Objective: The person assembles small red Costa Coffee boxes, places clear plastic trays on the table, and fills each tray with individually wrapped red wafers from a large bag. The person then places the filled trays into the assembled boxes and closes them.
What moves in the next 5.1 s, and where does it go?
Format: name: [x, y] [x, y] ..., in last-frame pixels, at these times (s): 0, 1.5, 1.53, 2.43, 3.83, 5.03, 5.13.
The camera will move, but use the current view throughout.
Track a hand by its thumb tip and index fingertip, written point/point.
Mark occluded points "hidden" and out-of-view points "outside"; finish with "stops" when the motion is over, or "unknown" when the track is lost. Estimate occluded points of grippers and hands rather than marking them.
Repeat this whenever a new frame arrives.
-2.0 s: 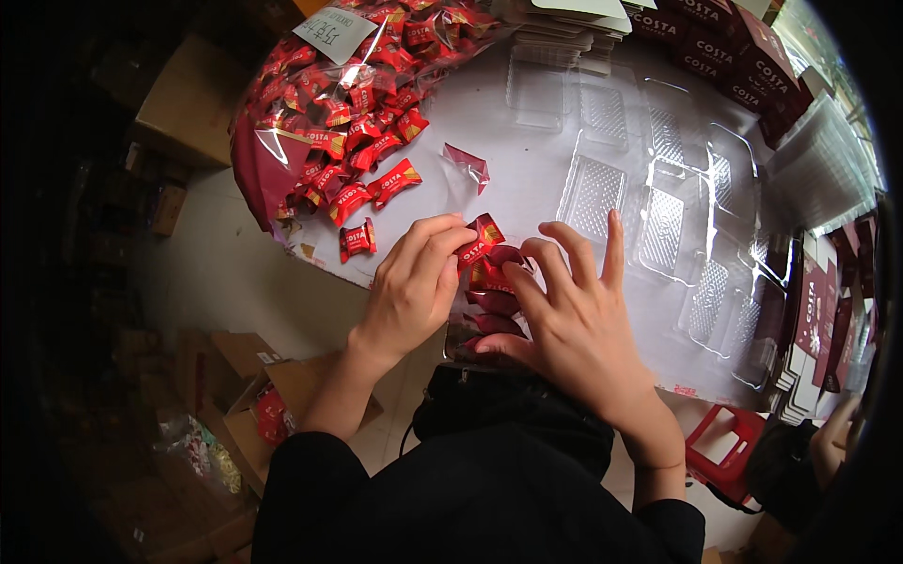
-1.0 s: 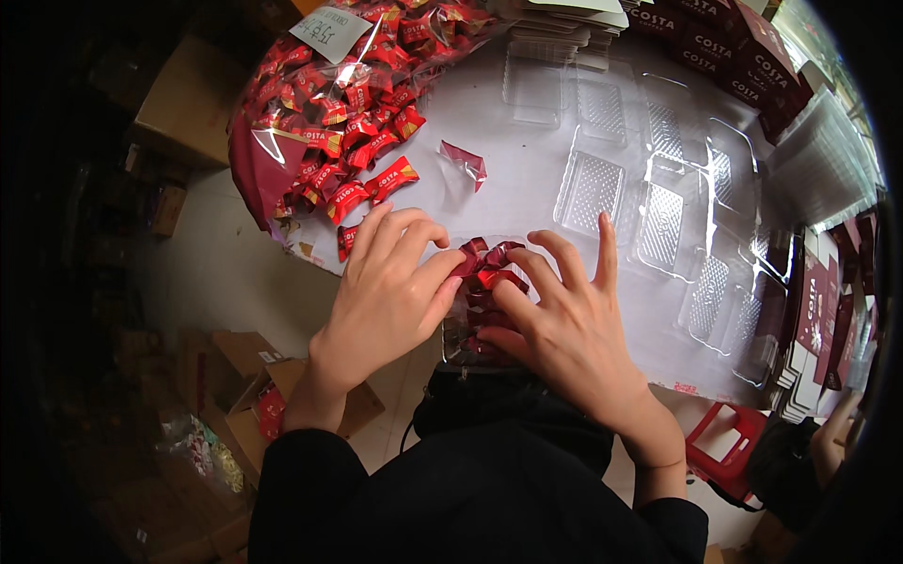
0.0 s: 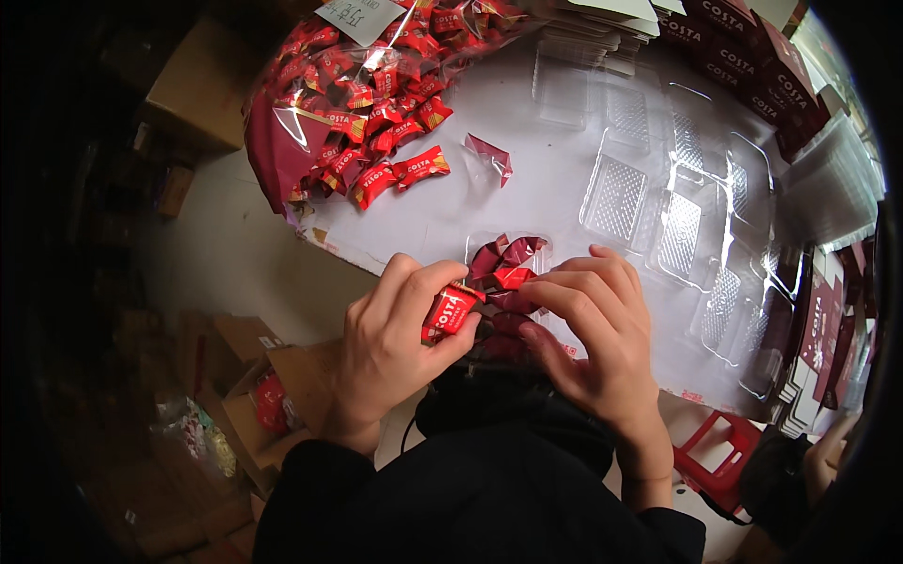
clear plastic tray of wafers: [505, 302] [492, 307] [493, 307] [517, 288] stops
red wrapped wafer: [450, 312] [465, 283] [467, 283] [489, 297] [489, 297] hidden hidden
red wrapped wafer: [420, 166] [420, 166] [420, 166] [420, 166] [432, 210] [549, 306] [579, 303]
left hand: [462, 312]/[452, 262] [462, 287]/[477, 250] [463, 287]/[479, 248] [471, 311]/[485, 273] [428, 245]/[413, 210] [500, 337]/[517, 304] [479, 336]/[494, 306]
right hand: [527, 328]/[532, 292] [510, 290]/[494, 277] [512, 291]/[494, 278] [518, 159]/[527, 154] [555, 263]/[537, 244] [553, 331]/[551, 290] [586, 321]/[579, 281]

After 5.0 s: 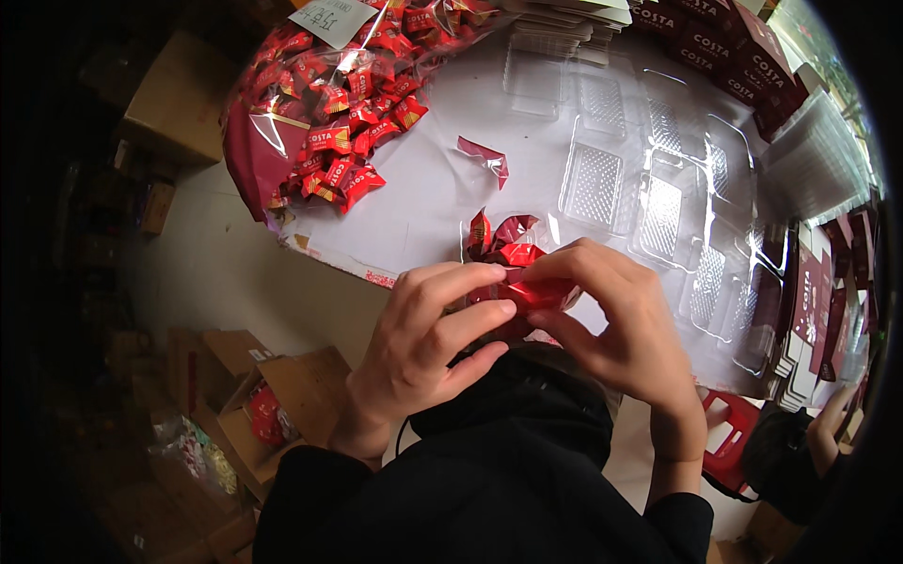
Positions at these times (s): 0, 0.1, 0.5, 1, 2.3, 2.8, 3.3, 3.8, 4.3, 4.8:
clear plastic tray of wafers: [505, 282] [505, 284] [514, 282] [524, 274] [523, 275] [523, 275] [517, 274] stops
red wrapped wafer: [536, 295] [567, 290] [566, 299] [586, 295] [525, 316] [510, 319] [513, 318] [515, 316] [518, 315] [520, 294]
left hand: [490, 331]/[505, 295] [469, 331]/[482, 300] [498, 325]/[519, 295] [510, 328]/[518, 284] [498, 341]/[495, 307] [493, 320]/[496, 303] [490, 311]/[483, 286] [488, 302]/[487, 283] [475, 284]/[487, 278] [469, 278]/[486, 278]
right hand: [543, 320]/[538, 279] [574, 309]/[565, 268] [563, 317]/[563, 288] [575, 320]/[584, 273] [549, 332]/[540, 321] [544, 328]/[541, 314] [530, 335]/[533, 318] [538, 308]/[534, 289] [537, 316]/[518, 310] [538, 306]/[528, 290]

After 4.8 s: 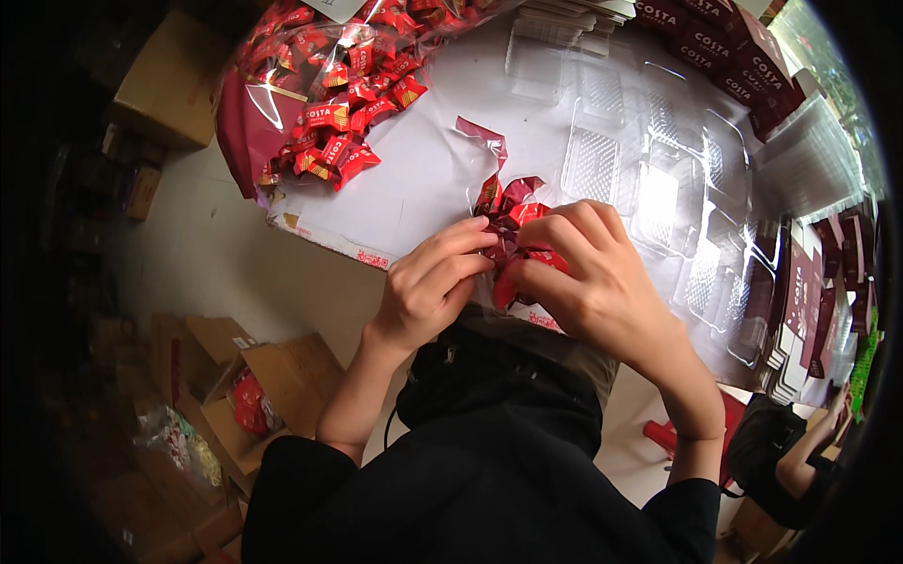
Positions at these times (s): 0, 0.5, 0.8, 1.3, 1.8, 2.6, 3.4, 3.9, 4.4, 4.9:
clear plastic tray of wafers: [514, 251] [517, 252] [518, 254] [520, 253] [517, 250] [515, 249] [510, 262] [526, 260] [576, 292] [598, 305]
left hand: [464, 260]/[483, 259] [517, 276]/[516, 216] [497, 289]/[504, 224] [489, 280]/[497, 231] [494, 277]/[530, 233] [504, 282]/[533, 217] [476, 240]/[490, 210] [474, 219]/[468, 153] outside outside
right hand: [537, 289]/[528, 271] [523, 343]/[515, 281] [558, 336]/[568, 288] [525, 321]/[532, 291] [540, 289]/[539, 264] [557, 291]/[554, 276] [469, 339]/[512, 254] [493, 334]/[542, 246] [557, 336]/[621, 269] [575, 346]/[649, 281]

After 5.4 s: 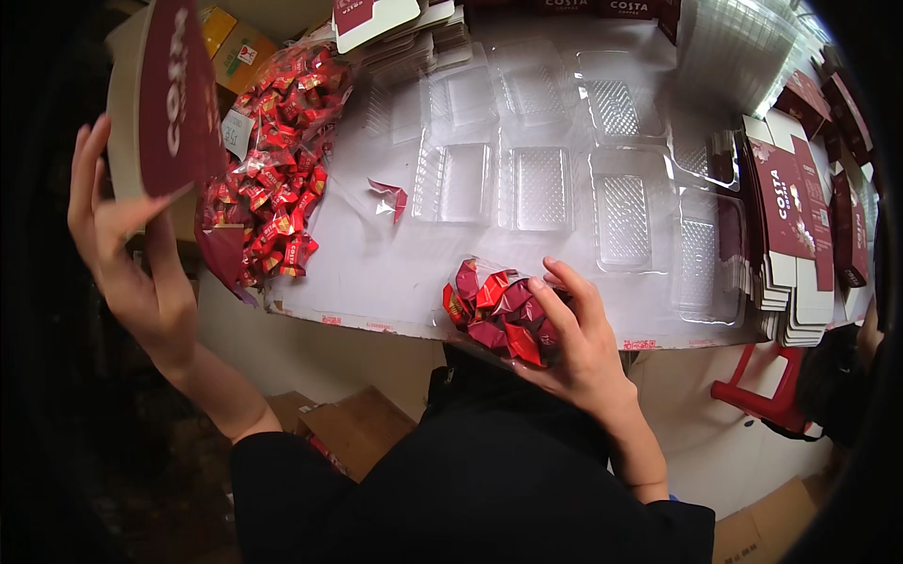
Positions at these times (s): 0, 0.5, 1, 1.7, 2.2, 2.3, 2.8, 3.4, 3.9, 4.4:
clear plastic tray of wafers: [505, 313] [517, 315] [492, 306] [435, 306] [388, 288] [363, 297] [452, 343] hidden hidden hidden
red Costa Coffee box: [167, 99] [352, 276] [371, 299] [382, 308] [382, 291] [385, 281] [466, 340] [467, 332] [469, 337] [470, 346]
left hand: [144, 195]/[153, 188] [375, 341]/[377, 286] [378, 354]/[380, 245] [387, 358]/[387, 261] [408, 352]/[339, 253] [409, 361]/[285, 280] [455, 396]/[376, 324] [433, 410]/[394, 295] [433, 393]/[407, 365] [433, 404]/[428, 375]
right hand: [517, 354]/[529, 279] [532, 356]/[547, 280] [511, 349]/[504, 284] [473, 354]/[481, 264] [431, 366]/[437, 294] [457, 384]/[497, 311] [475, 397]/[472, 358] [455, 387]/[469, 346] [460, 380]/[481, 374] [470, 400]/[464, 374]

